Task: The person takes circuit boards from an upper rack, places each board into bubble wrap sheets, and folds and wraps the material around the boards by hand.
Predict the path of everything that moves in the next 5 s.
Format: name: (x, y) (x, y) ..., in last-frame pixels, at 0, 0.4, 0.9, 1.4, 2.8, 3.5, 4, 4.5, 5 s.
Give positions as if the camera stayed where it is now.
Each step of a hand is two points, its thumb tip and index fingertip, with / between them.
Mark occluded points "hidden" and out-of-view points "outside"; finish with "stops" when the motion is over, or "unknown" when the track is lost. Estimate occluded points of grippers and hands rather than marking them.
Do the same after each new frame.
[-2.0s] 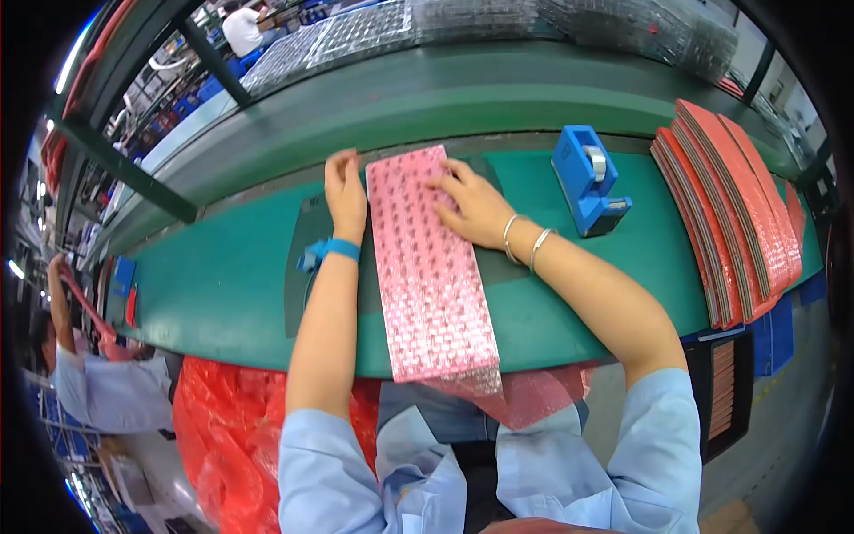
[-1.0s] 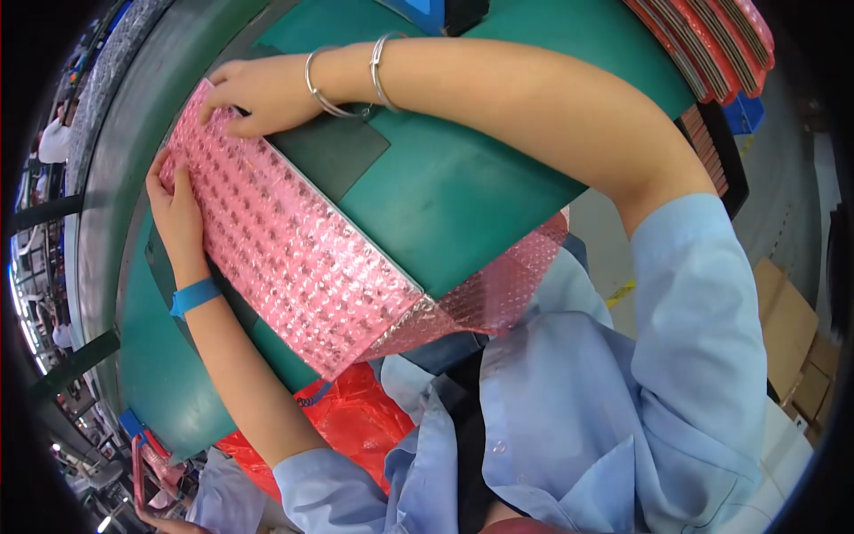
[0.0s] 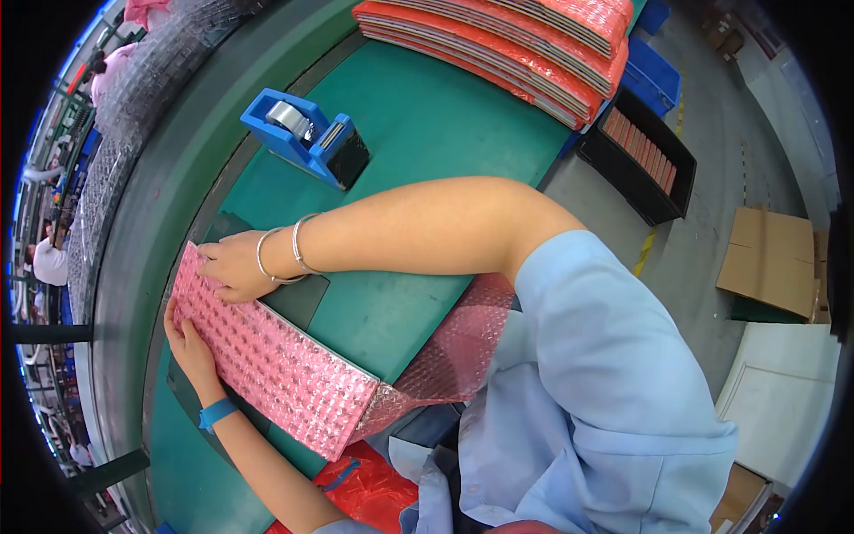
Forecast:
pink bubble-wrapped circuit boards: (264, 358) (266, 357) (268, 353) (268, 350) (277, 339) (280, 342) (282, 344) (270, 346) (274, 345)
stack of red wrapped bundles: (514, 40) (514, 40) (514, 40) (514, 40) (485, 12) (483, 16) (484, 18) (499, 16) (498, 18)
right hand: (222, 295)/(217, 274) (224, 296)/(214, 274) (224, 294)/(209, 273) (226, 293)/(206, 273) (573, 42)/(575, 1) (567, 25)/outside (597, 43)/(597, 12) (633, 31)/(618, 48) (621, 16)/(611, 30)

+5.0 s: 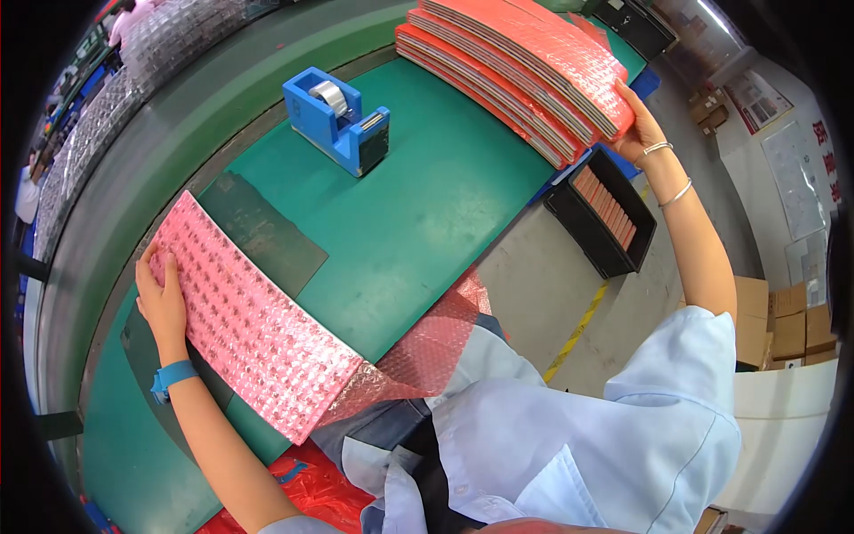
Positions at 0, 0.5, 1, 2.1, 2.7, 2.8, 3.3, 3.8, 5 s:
stack of red wrapped bundles: (520, 67) (517, 63) (517, 70) (511, 64) (527, 59) (521, 57) (521, 56) (524, 55) (484, 62)
left hand: (169, 256)/(158, 247) (169, 256)/(157, 246) (169, 255)/(157, 247) (169, 258)/(157, 248) (168, 258)/(156, 248) (169, 258)/(157, 248) (170, 258)/(158, 248) (171, 259)/(158, 247) (166, 261)/(141, 258)
right hand: (618, 83)/(606, 94) (610, 80)/(599, 87) (611, 89)/(598, 92) (571, 100)/(569, 81) (456, 95)/(431, 68) (474, 93)/(446, 67) (479, 91)/(448, 66) (475, 95)/(445, 66) (237, 299)/(200, 272)

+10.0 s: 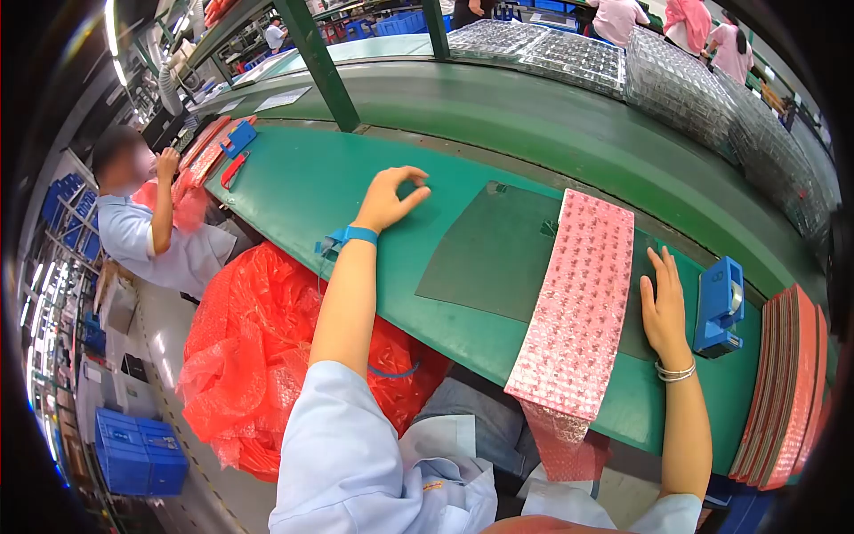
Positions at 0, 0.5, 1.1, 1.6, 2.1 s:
left hand: (424, 190)/(423, 179) (478, 229)/(484, 200) (516, 200)/(521, 166) (558, 192)/(558, 204) (559, 191)/(564, 184)
right hand: (637, 285)/(652, 254) (637, 287)/(655, 253) (652, 280)/(664, 253) (660, 288)/(651, 287) (646, 285)/(643, 283)

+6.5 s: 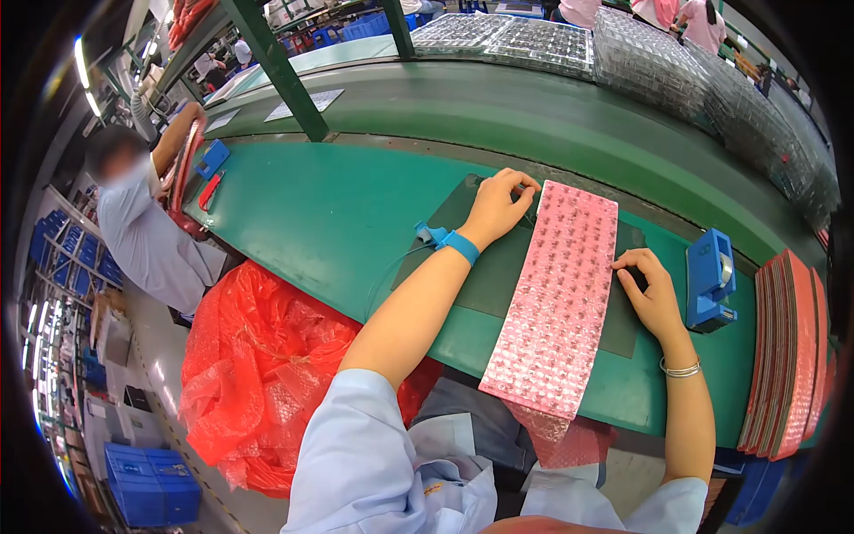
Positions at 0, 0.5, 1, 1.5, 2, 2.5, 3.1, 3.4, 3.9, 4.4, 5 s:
white keyboard circuit board: (315, 101) (315, 101) (315, 101) (315, 101) (315, 101) (315, 101) (336, 99) (336, 98) (334, 99) (341, 98) (335, 77)
left hand: (530, 194)/(533, 192) (530, 194)/(533, 190) (529, 194)/(534, 191) (530, 196)/(535, 194) (410, 174)/(414, 165) (315, 90)/(316, 83) (367, 113)/(359, 101) (369, 111)/(354, 97) (372, 111)/(353, 96) (377, 110)/(360, 106) (374, 95)/(365, 94)

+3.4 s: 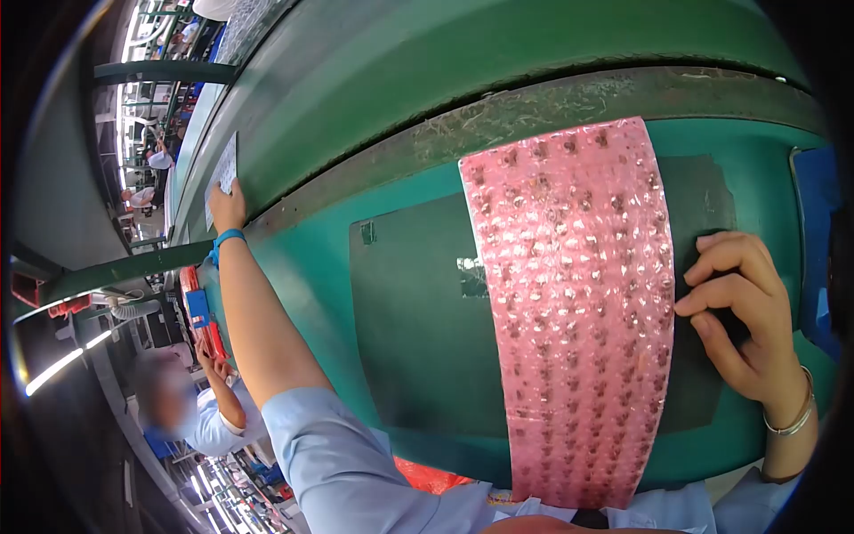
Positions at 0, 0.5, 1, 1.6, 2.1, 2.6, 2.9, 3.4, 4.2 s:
pink bubble-wrapped circuit boards: (580, 304) (580, 304) (580, 304) (580, 304) (580, 304) (580, 304) (580, 304) (580, 304) (601, 425)
white keyboard circuit board: (224, 167) (225, 167) (230, 159) (200, 163) (132, 137) (706, 68) (639, 213) (593, 236) (579, 263)
left hand: (237, 181)/(217, 182) (242, 174)/(218, 178) (247, 166)/(235, 173) (217, 180)/(212, 184) (60, 339)/(52, 315) unknown
right hand: (697, 324)/(691, 316) (690, 324)/(682, 312) (692, 326)/(686, 313) (703, 316)/(691, 311) (726, 346)/(708, 326) unknown

